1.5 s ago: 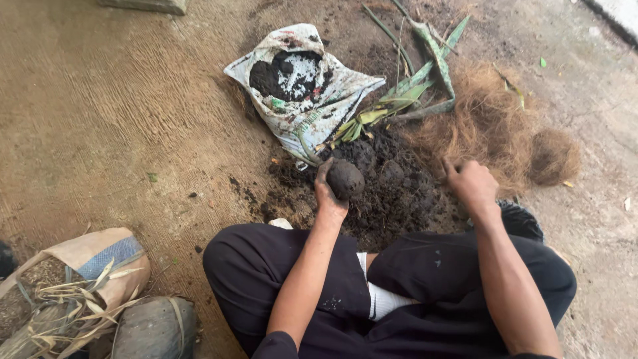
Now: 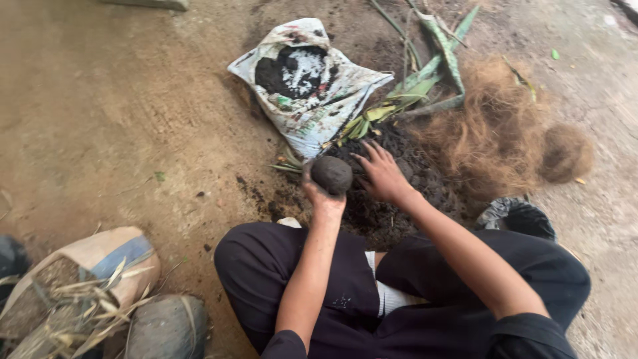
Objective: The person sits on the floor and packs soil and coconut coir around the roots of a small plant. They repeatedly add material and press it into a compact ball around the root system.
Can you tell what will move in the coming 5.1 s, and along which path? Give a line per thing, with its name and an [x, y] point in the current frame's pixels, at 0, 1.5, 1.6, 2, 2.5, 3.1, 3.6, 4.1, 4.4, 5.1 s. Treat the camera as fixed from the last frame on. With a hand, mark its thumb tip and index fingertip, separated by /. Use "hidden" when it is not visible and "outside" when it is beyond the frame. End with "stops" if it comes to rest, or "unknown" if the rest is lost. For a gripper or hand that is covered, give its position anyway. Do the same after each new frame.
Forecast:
small plant with soil root ball: [331, 175] [331, 163] [330, 163] [327, 166] [336, 157] [338, 152] [365, 170] [364, 170] [352, 158] [381, 186]
left hand: [306, 161]/[320, 154] [309, 155]/[321, 150] [308, 155]/[321, 150] [305, 159]/[315, 153] [319, 143]/[326, 140] [322, 140]/[329, 138] [360, 149]/[372, 142] [358, 147]/[364, 145] [344, 138]/[352, 134] [394, 188]/[391, 169]
right hand: [358, 177]/[355, 151] [333, 184]/[331, 165] [336, 184]/[333, 168] [358, 167]/[357, 151] [390, 151]/[383, 150] [393, 146]/[388, 135] [401, 154]/[403, 129] [402, 152]/[403, 143] [416, 139]/[414, 129] [412, 149]/[413, 137]

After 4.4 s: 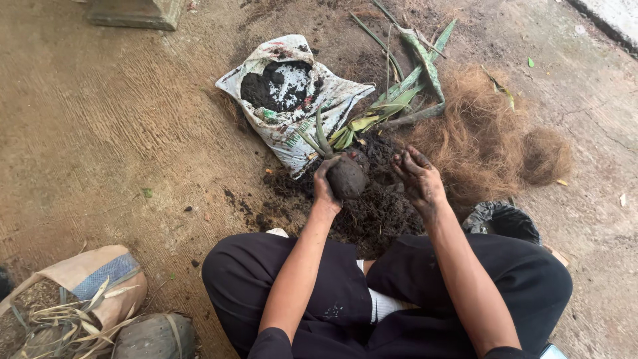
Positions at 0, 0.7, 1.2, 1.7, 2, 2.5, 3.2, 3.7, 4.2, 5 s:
small plant with soil root ball: [345, 177] [374, 204] [374, 203] [370, 200] [369, 194] [361, 193] [345, 176] [336, 173] [341, 172] [336, 169]
left hand: [336, 158]/[344, 153] [387, 205]/[385, 186] [386, 203]/[385, 184] [382, 197]/[382, 186] [377, 185]/[378, 178] [360, 175]/[365, 173] [341, 158]/[345, 154] [324, 158]/[328, 154] stops
right hand: [406, 158]/[405, 148] [404, 167]/[405, 156] [417, 168]/[417, 156] [454, 140]/[452, 129] [461, 146]/[476, 125] [388, 183]/[385, 153] [381, 165]/[383, 154] [417, 140]/[406, 141] [407, 153]/[411, 175] [397, 148]/[394, 171]

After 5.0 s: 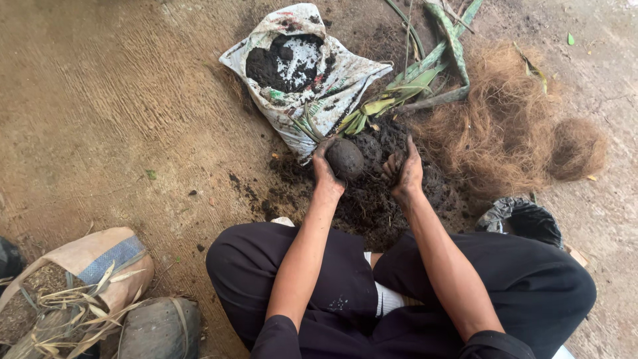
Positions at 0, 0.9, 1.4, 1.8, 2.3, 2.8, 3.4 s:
small plant with soil root ball: [344, 159] [341, 152] [344, 159] [351, 164] [354, 164] [375, 169] [382, 168]
clump of dark soil: [396, 164] [397, 146] [369, 160] hidden hidden hidden hidden
left hand: [330, 143]/[337, 139] [321, 138]/[331, 135] [322, 138]/[336, 137] [334, 145]/[348, 146] [342, 143]/[356, 143] [368, 151]/[357, 140] [391, 174]/[377, 146]
right hand: [411, 139]/[405, 164] [387, 149]/[391, 140] [348, 174]/[361, 146] [351, 179]/[351, 158] [361, 185]/[357, 151] [393, 145]/[371, 146] [395, 149]/[383, 150]

